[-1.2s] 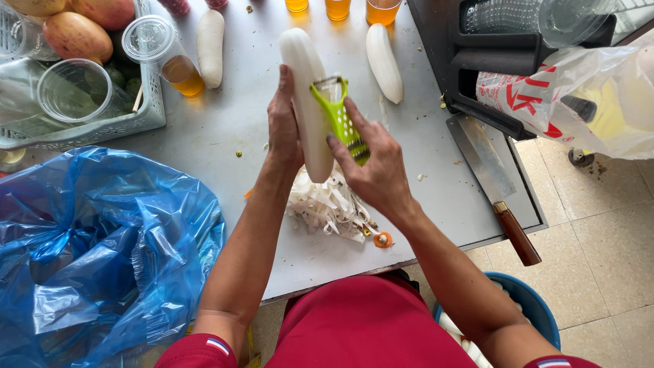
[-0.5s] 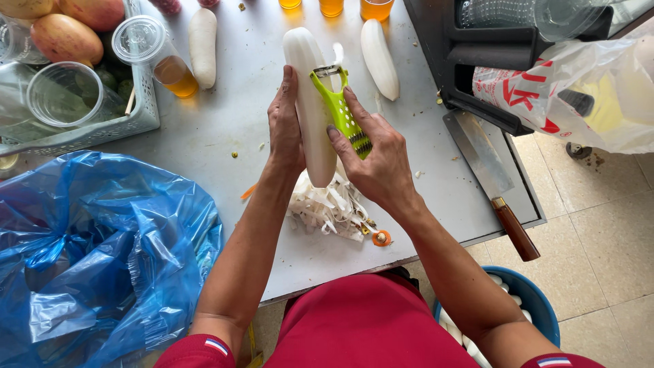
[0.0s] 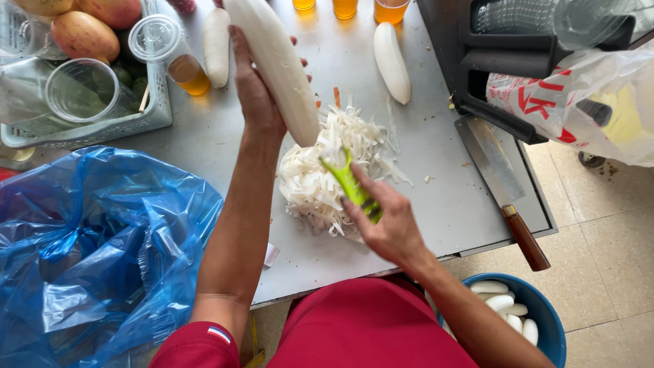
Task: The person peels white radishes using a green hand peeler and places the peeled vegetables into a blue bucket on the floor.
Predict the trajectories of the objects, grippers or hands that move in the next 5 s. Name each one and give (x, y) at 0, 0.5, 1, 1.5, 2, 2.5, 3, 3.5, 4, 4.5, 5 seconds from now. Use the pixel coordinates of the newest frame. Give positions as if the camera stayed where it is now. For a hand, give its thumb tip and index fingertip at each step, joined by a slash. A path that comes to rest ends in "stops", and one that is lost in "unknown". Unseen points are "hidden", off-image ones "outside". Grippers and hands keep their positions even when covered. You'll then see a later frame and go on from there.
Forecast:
large white radish: (274, 67) (289, 79) (290, 104) (303, 132) (301, 137) (317, 112) (274, 78) (309, 122) (312, 132) (275, 88) (320, 127)
green hand peeler: (353, 186) (339, 153) (365, 161) (376, 158) (381, 150) (343, 103) (344, 186) (358, 132) (345, 105) (349, 178) (351, 98)
left hand: (225, 34)/(277, 33) (254, 52)/(293, 52) (256, 57)/(303, 63) (310, 101)/(332, 96) (309, 109)/(326, 105) (289, 69)/(323, 73) (221, 41)/(276, 48) (289, 83)/(306, 85) (301, 93)/(322, 94) (226, 51)/(269, 46) (311, 92)/(323, 76)
right hand: (341, 208)/(348, 167) (332, 177)/(343, 132) (369, 165)/(358, 137) (394, 146)/(363, 156) (401, 137)/(367, 145) (332, 129)/(347, 83) (338, 206)/(344, 164) (346, 151)/(359, 113) (337, 128)/(351, 86) (341, 196)/(350, 158) (341, 118)/(356, 75)

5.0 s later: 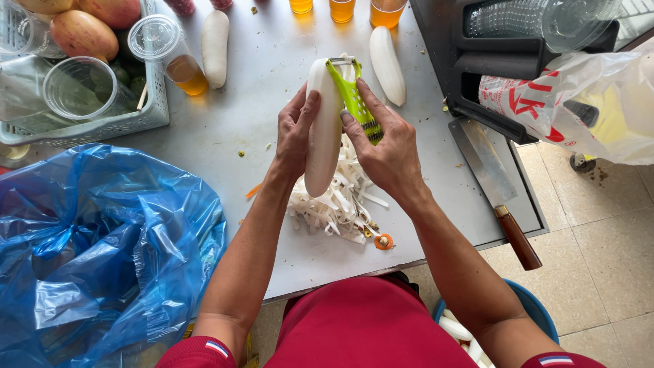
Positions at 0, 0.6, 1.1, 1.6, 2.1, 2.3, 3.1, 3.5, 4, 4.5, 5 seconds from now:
large white radish: (323, 128) (276, 84) (325, 125) (284, 88) (322, 123) (326, 124) (318, 115) (326, 119) (293, 90) (326, 121) (281, 76)
green hand peeler: (354, 100) (348, 190) (356, 97) (339, 188) (349, 105) (353, 97) (348, 122) (351, 105) (355, 158) (355, 94) (353, 187)
left hand: (315, 93)/(326, 78) (236, 42)/(275, 47) (314, 93)/(321, 74) (246, 54)/(275, 47) (302, 86)/(326, 83) (312, 93)/(331, 85) (293, 76)/(323, 80) (305, 84)/(328, 81) (260, 50)/(297, 52) (308, 83)/(330, 83) (238, 37)/(279, 35)
right hand: (343, 119)/(359, 77) (339, 206)/(347, 169) (345, 114)/(362, 72) (334, 208)/(341, 169) (338, 124)/(355, 83) (340, 116)/(358, 75) (339, 141)/(354, 99) (339, 128)/(357, 88) (347, 178)/(358, 139) (341, 114)/(360, 73) (343, 206)/(351, 169)

